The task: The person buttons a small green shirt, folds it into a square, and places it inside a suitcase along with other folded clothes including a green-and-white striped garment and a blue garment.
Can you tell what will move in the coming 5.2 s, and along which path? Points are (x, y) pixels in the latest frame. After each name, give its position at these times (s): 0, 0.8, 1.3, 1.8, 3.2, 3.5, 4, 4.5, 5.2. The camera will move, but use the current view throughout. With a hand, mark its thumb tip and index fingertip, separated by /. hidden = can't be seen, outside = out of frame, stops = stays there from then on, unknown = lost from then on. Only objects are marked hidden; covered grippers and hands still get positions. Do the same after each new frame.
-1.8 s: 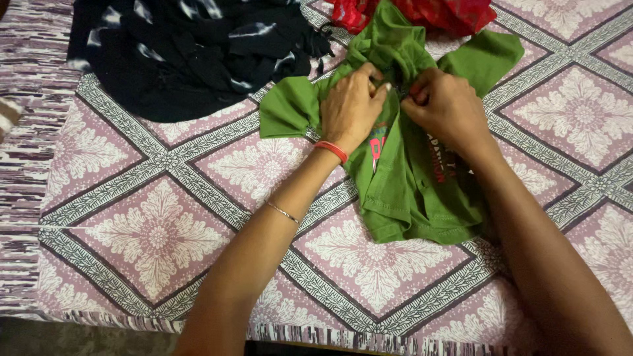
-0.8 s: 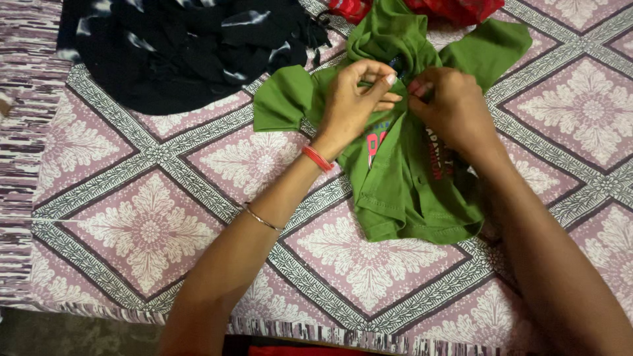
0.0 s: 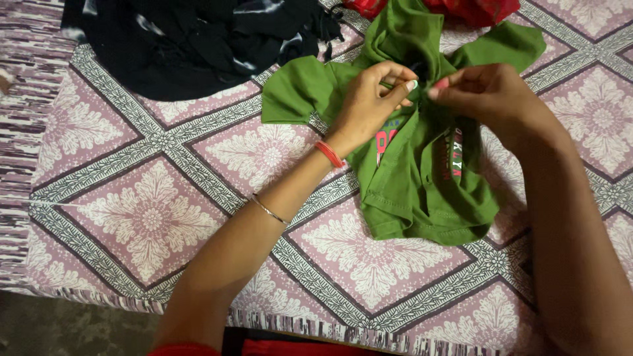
left hand: (411, 86)/(413, 78) (414, 87)/(414, 79) (417, 88)/(416, 82) (412, 83)/(413, 82) (394, 91)/(395, 72) (408, 111)/(399, 101) (404, 108)/(404, 104) (408, 102)/(408, 96) (412, 107)/(405, 102)
right hand: (443, 100)/(442, 99) (437, 105)/(441, 100) (436, 84)/(432, 88) (426, 92)/(426, 87) (414, 114)/(424, 103) (416, 114)/(430, 106) (423, 119)/(422, 113) (421, 124)/(424, 116) (445, 114)/(440, 107)

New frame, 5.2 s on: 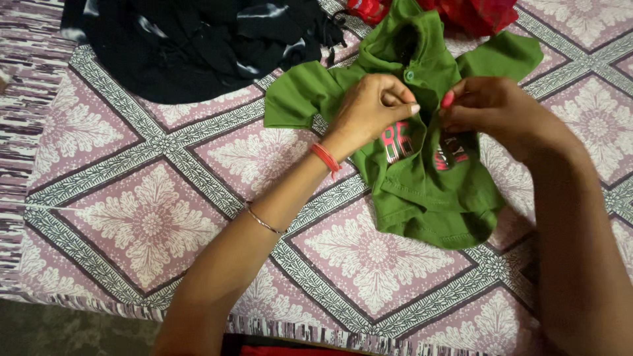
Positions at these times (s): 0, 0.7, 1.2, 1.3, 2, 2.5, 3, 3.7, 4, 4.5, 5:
left hand: (414, 109)/(407, 104) (418, 116)/(419, 112) (424, 116)/(421, 113) (424, 116)/(422, 111) (421, 114)/(418, 112) (422, 107)/(413, 109) (418, 106)/(411, 99) (413, 117)/(411, 103) (410, 139)/(398, 131) (421, 161)/(415, 157) (422, 166)/(417, 157)
right hand: (448, 116)/(442, 109) (447, 132)/(448, 120) (447, 120)/(443, 115) (445, 118)/(443, 113) (439, 126)/(437, 115) (431, 131)/(435, 117) (429, 120)/(434, 114) (428, 132)/(432, 133) (436, 146)/(437, 137) (443, 157)/(449, 144) (446, 160)/(453, 145)

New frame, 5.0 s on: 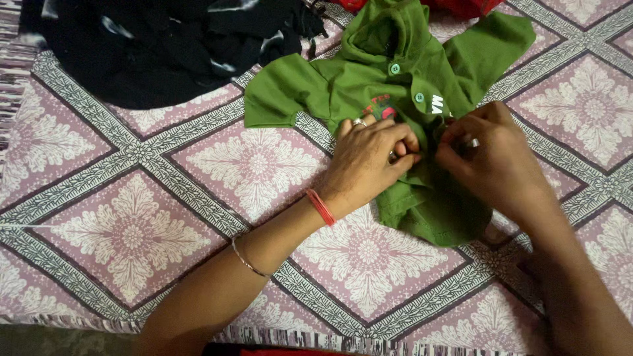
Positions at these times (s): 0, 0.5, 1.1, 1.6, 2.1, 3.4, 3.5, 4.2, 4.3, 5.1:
small green hooded shirt: (413, 119) (409, 116) (412, 116) (410, 117) (411, 116) (402, 127) (401, 127) (403, 114) (399, 110) (405, 105)
left hand: (416, 159)/(411, 149) (422, 155)/(413, 151) (417, 152)/(408, 149) (414, 149)/(404, 145) (414, 144)/(401, 150) (286, 47)/(271, 35) (328, 79)/(314, 79) (330, 125)/(324, 114) (316, 111)/(315, 96) (313, 113)/(334, 84)
right hand: (441, 152)/(448, 135) (445, 168)/(437, 158) (429, 167)/(428, 160) (434, 161)/(429, 154) (423, 159)/(431, 151) (465, 130)/(462, 114) (456, 144)/(464, 121) (469, 144)/(476, 109) (481, 135)/(483, 107) (453, 171)/(459, 138)

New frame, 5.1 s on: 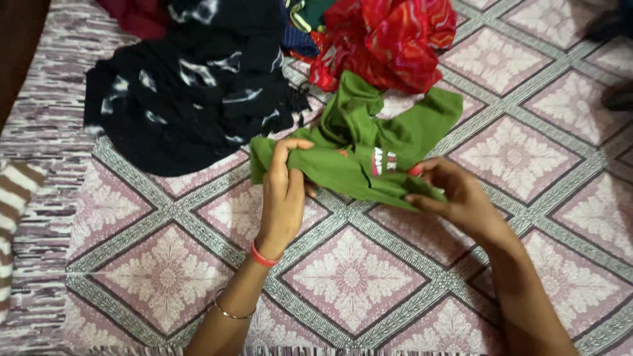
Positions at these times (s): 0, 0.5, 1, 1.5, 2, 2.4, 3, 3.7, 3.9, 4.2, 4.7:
small green hooded shirt: (366, 156) (381, 148) (509, 132) (557, 95) (388, 181) (379, 180) (377, 182) (381, 176) (380, 166) (410, 229) (376, 172)
left hand: (295, 168)/(309, 146) (315, 140)/(333, 128) (422, 35)/(436, 15) (447, 7)/(458, 2) (285, 127)/(299, 122) (286, 139)/(286, 127) (303, 162)/(291, 139) (320, 197)/(314, 183) (316, 177)/(313, 161) (323, 202)/(321, 198) (282, 139)/(269, 125)
right hand: (412, 203)/(414, 177) (471, 147)/(467, 136) outside (594, 199)/(618, 176) (318, 255)/(311, 233) (335, 238)/(337, 223) (459, 168)/(486, 151) (419, 214)/(424, 180) (441, 199)/(432, 173) (505, 223)/(488, 195) (443, 129)/(463, 115)

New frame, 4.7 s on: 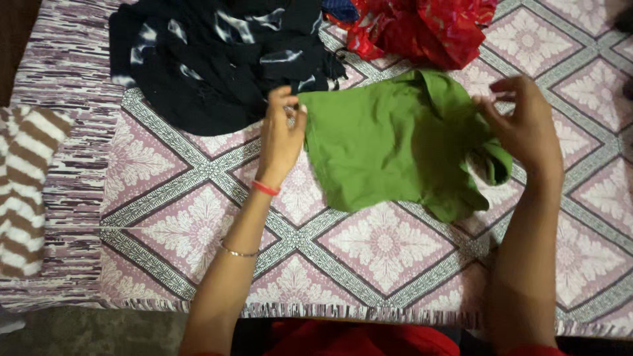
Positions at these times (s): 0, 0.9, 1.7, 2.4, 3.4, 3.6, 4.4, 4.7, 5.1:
small green hooded shirt: (401, 146) (398, 141) (393, 155) (393, 155) (396, 155) (389, 152) stops
red patterned cloth: (420, 25) (420, 25) (420, 25) (420, 25) (420, 25) (402, 4) outside outside outside
left hand: (304, 107)/(291, 90) (355, 196)/(349, 171) (357, 189)/(355, 165) (365, 215)/(366, 163) (335, 148)/(321, 111) (334, 146)/(319, 111) (333, 149)/(317, 113) (333, 149)/(318, 112) (324, 134)/(306, 105)
right hand: (475, 104)/(496, 90) (443, 178)/(454, 157) (455, 198)/(464, 193) (485, 225)/(472, 198) (429, 103)/(444, 84) (403, 65)/(462, 23) outside (430, 104)/(441, 77) (420, 23)/(426, 19)

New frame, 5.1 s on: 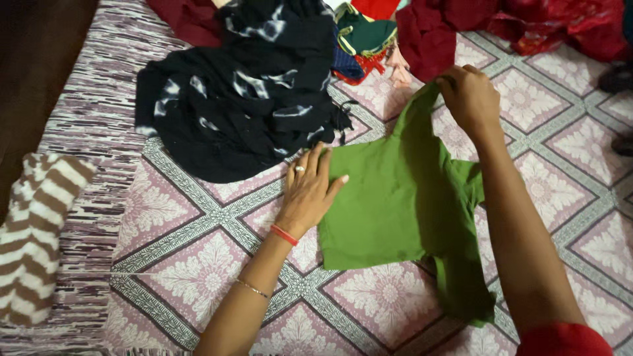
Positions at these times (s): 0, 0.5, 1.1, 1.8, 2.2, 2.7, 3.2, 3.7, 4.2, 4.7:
small green hooded shirt: (408, 203) (409, 199) (406, 202) (411, 218) stops
left hand: (343, 177)/(327, 148) (322, 153)/(316, 148) (324, 170)/(323, 158) (326, 177)/(319, 166) (323, 178)/(317, 172) (346, 203)/(339, 191) (334, 195)/(333, 189) (337, 195)/(332, 188) (315, 166)/(312, 161) (335, 178)/(332, 169)
right hand: (441, 80)/(446, 76) (440, 74)/(443, 74) (509, 125)/(499, 118) (474, 172)/(475, 170) (470, 160)/(477, 172) (453, 174)/(467, 178) (472, 223)/(473, 212) (475, 229)/(475, 233) (464, 160)/(478, 171) (459, 190)/(472, 201)

